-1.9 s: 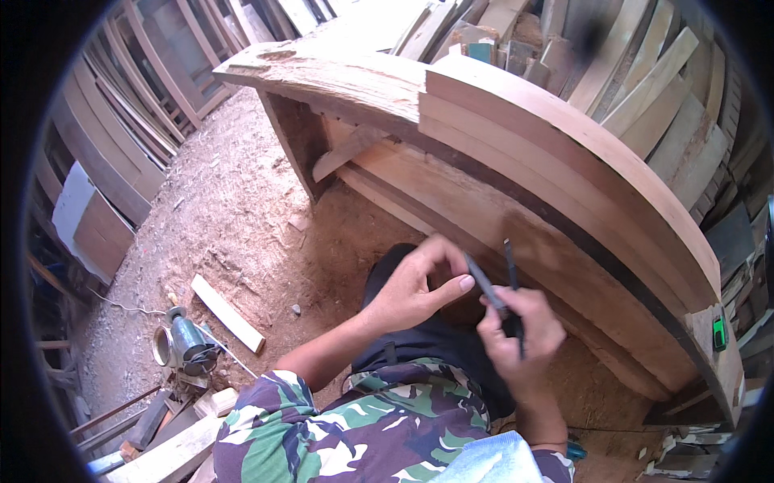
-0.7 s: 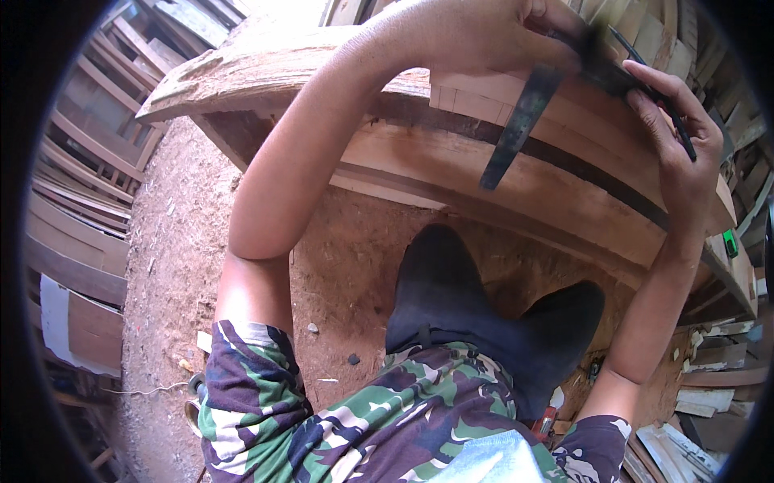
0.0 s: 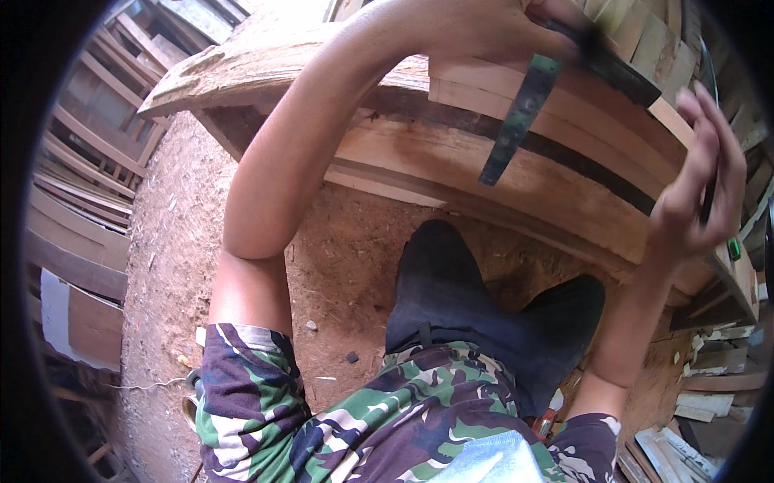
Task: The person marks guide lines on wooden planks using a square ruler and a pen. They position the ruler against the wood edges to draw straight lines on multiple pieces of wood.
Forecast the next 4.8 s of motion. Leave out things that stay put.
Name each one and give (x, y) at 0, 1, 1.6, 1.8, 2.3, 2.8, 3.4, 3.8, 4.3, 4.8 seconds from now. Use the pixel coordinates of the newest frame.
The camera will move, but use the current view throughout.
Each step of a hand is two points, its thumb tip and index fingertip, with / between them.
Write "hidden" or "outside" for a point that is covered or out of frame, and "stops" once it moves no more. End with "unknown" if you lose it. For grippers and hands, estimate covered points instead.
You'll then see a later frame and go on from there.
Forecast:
metal try square with black handle: (547, 70) (557, 64) (551, 71) (558, 73) (544, 69) (546, 71) (552, 64) (555, 66) (545, 65) (507, 51)
black pen: (711, 151) (539, 142) (514, 185) (516, 190) (533, 208) (535, 204) (520, 140) (521, 139) (500, 187) (515, 202)
left hand: (573, 51)/(605, 41) (580, 51)/(613, 45) (575, 45)/(614, 39) (573, 50)/(610, 41) (587, 46)/(611, 36) (563, 41)/(593, 35) (564, 44)/(589, 30) (573, 47)/(606, 36) (562, 39)/(593, 29) (530, 26)/(568, 14)
right hand: (687, 126)/(686, 95) (517, 141)/(524, 112) (489, 190)/(502, 157) (494, 190)/(503, 164) (524, 209)/(533, 188) (523, 208)/(532, 187) (506, 139)/(512, 116) (508, 131)/(510, 115) (488, 189)/(490, 165) (506, 202)/(510, 181)

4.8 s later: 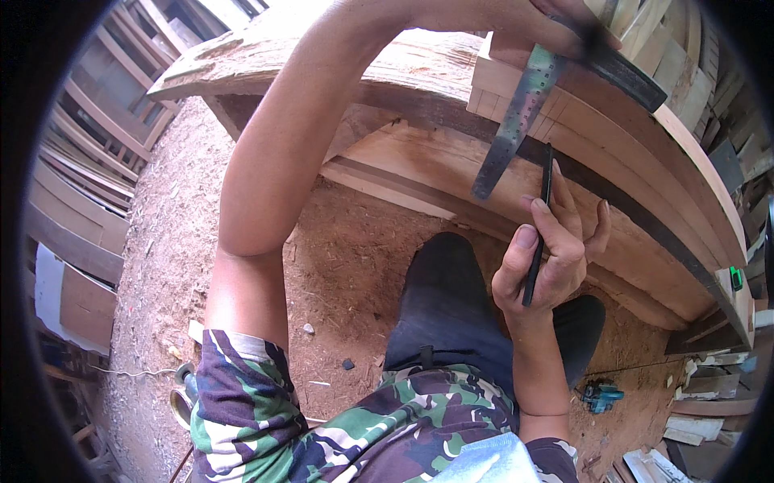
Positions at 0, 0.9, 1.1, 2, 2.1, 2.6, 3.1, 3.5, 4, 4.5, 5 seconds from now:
metal try square with black handle: (544, 66) (432, 34) (401, 41) (484, 40) (507, 41) (541, 49) (526, 66) (524, 69) (539, 75) stops
black pen: (539, 225) (664, 104) (655, 96) (651, 88) (654, 92) (660, 101) (661, 102) (663, 103) (741, 144) (681, 113) (689, 116)
reddish wooden plank: (641, 127) (640, 108) (640, 104) (633, 102) (636, 107) (636, 101) (632, 110) (629, 109) (608, 106) stops
left hand: (573, 44)/(609, 36) outside outside outside outside (582, 21)/(601, 7) (559, 40)/(579, 22) (564, 42)/(586, 22) (575, 47)/(593, 35) (561, 38)/(577, 27) (581, 36)/(586, 29)
right hand: (529, 224)/(537, 203) (626, 139)/(618, 67) (630, 138)/(616, 70) (631, 135)/(616, 58) (634, 134)/(618, 56) (631, 137)/(614, 61) (631, 137)/(617, 66) (635, 138)/(615, 68) unknown

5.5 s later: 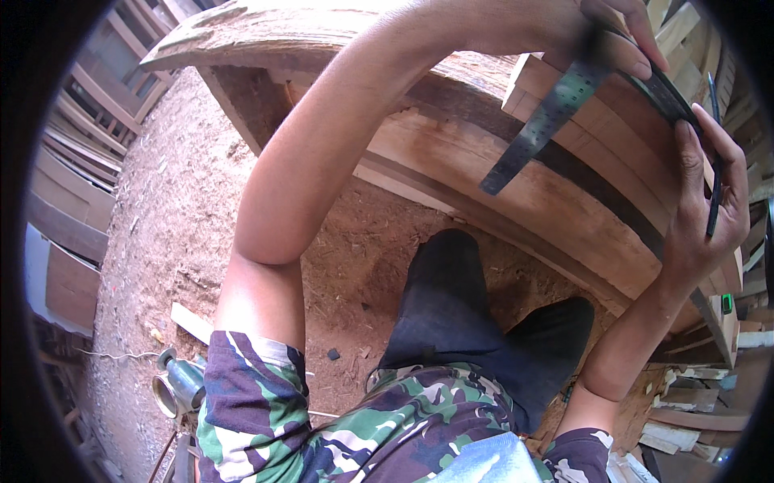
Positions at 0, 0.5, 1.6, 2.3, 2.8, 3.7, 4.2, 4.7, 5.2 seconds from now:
metal try square with black handle: (578, 85) (572, 81) (582, 79) (572, 76) (562, 71) (559, 72) (575, 63) (578, 64) (565, 68)
black pen: (717, 157) (717, 199) (515, 164) (577, 221) (647, 232) (637, 232) (528, 146) (521, 134) (485, 177)
left hand: (646, 63)/(648, 52) (638, 57)/(637, 50) (639, 64)/(641, 57) (631, 59)/(632, 57) (625, 52)/(627, 43) (617, 48)/(624, 44) (620, 49)/(614, 44) (623, 50)/(625, 47) (618, 48)/(620, 41)
right hand: (689, 128)/(695, 107) (719, 162)/(715, 132) (488, 150)/(496, 135) (540, 219)/(552, 198) (633, 216)/(639, 192) (624, 224)/(626, 199) (493, 146)/(503, 125) (499, 119)/(499, 107) (461, 162)/(464, 155)

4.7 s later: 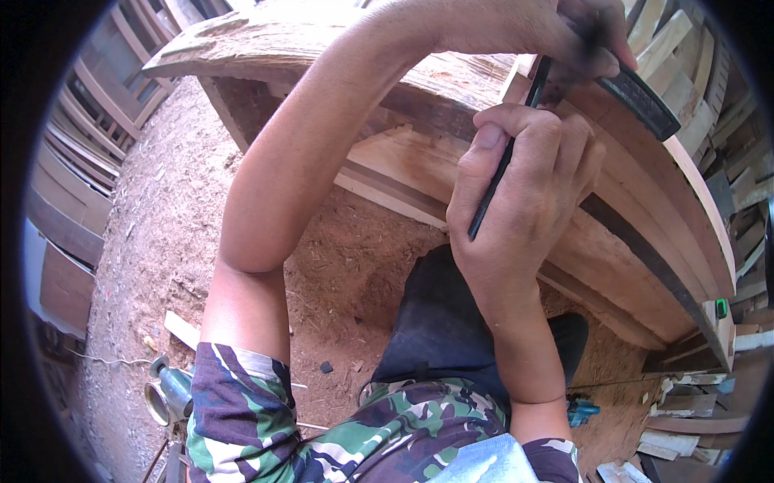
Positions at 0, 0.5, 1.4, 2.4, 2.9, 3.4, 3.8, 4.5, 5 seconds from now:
metal try square with black handle: (566, 77) (554, 82) (593, 152) (713, 284) (716, 257) stops
black pen: (509, 149) (475, 191) (569, 297) (747, 206) (727, 235) (761, 271) (757, 274) (756, 291) (757, 283)
left hand: (610, 61)/(612, 58) (606, 60)/(608, 53) (642, 50)/(644, 28) (683, 275)/(707, 282) (698, 274)/(713, 263) (706, 283)/(721, 263) (705, 282)/(720, 265) stops
right hand: (488, 134)/(488, 122) (451, 177)/(454, 169) (492, 318)/(553, 280) (748, 195)/(736, 181) (724, 230)/(719, 215) (764, 262)/(749, 251) (752, 264)/(742, 261) (753, 279)/(741, 279) (755, 273)/(743, 266)

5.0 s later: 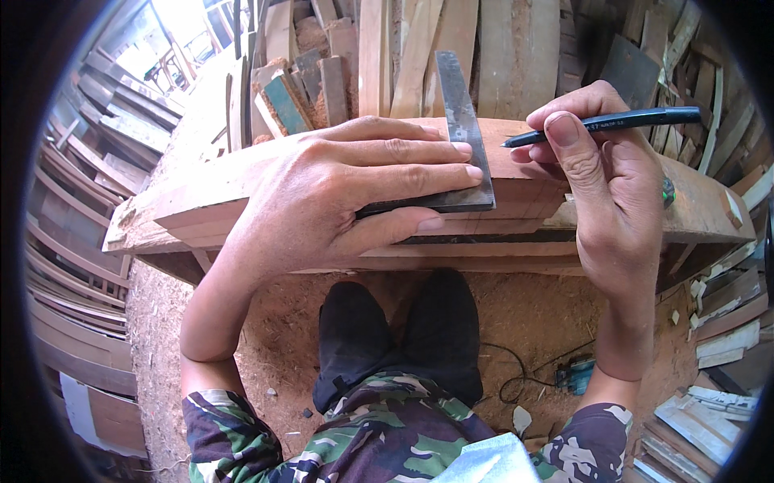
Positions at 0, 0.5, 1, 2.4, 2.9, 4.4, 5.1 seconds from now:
metal try square with black handle: (470, 163) (472, 161) (474, 162) (513, 161) (523, 162) (532, 161) (540, 163)
black pen: (601, 123) (598, 125) (586, 125) (633, 127) (639, 144) (651, 138) (649, 146)
left hand: (428, 225)/(464, 173) (430, 224)/(465, 169) (430, 222)/(464, 174) (471, 216)/(507, 174) (479, 218)/(513, 173) (487, 215)/(520, 172) (497, 218)/(530, 174)
right hand: (556, 116)/(536, 127) (547, 119)/(531, 131) (530, 123)/(522, 130) (597, 118)/(575, 123) (600, 136)/(579, 140) (617, 131)/(596, 133) (612, 140)/(591, 139)

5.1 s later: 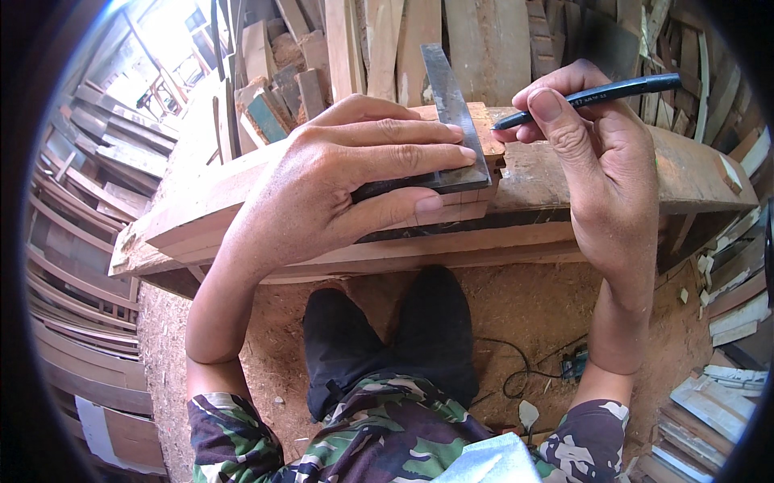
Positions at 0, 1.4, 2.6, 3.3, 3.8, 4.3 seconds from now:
metal try square with black handle: (467, 142) (469, 136) (466, 134) (270, 135) (225, 104) (221, 88)
black pen: (587, 98) (573, 69) (603, 118) (450, 127) (471, 107) (514, 67)
reddish wooden plank: (333, 163) (333, 163) (333, 163) (324, 160) (310, 143) (311, 161)
left hand: (428, 206)/(459, 156) (430, 197)/(458, 148) (439, 196)/(459, 145) (246, 170)/(239, 140) (184, 138)/(181, 122) (176, 116)/(182, 111)
right hand: (535, 99)/(520, 106) (519, 71)/(514, 84) (547, 115)/(536, 127) (449, 185)/(419, 113) (445, 162)/(437, 111) (451, 125)/(460, 86)

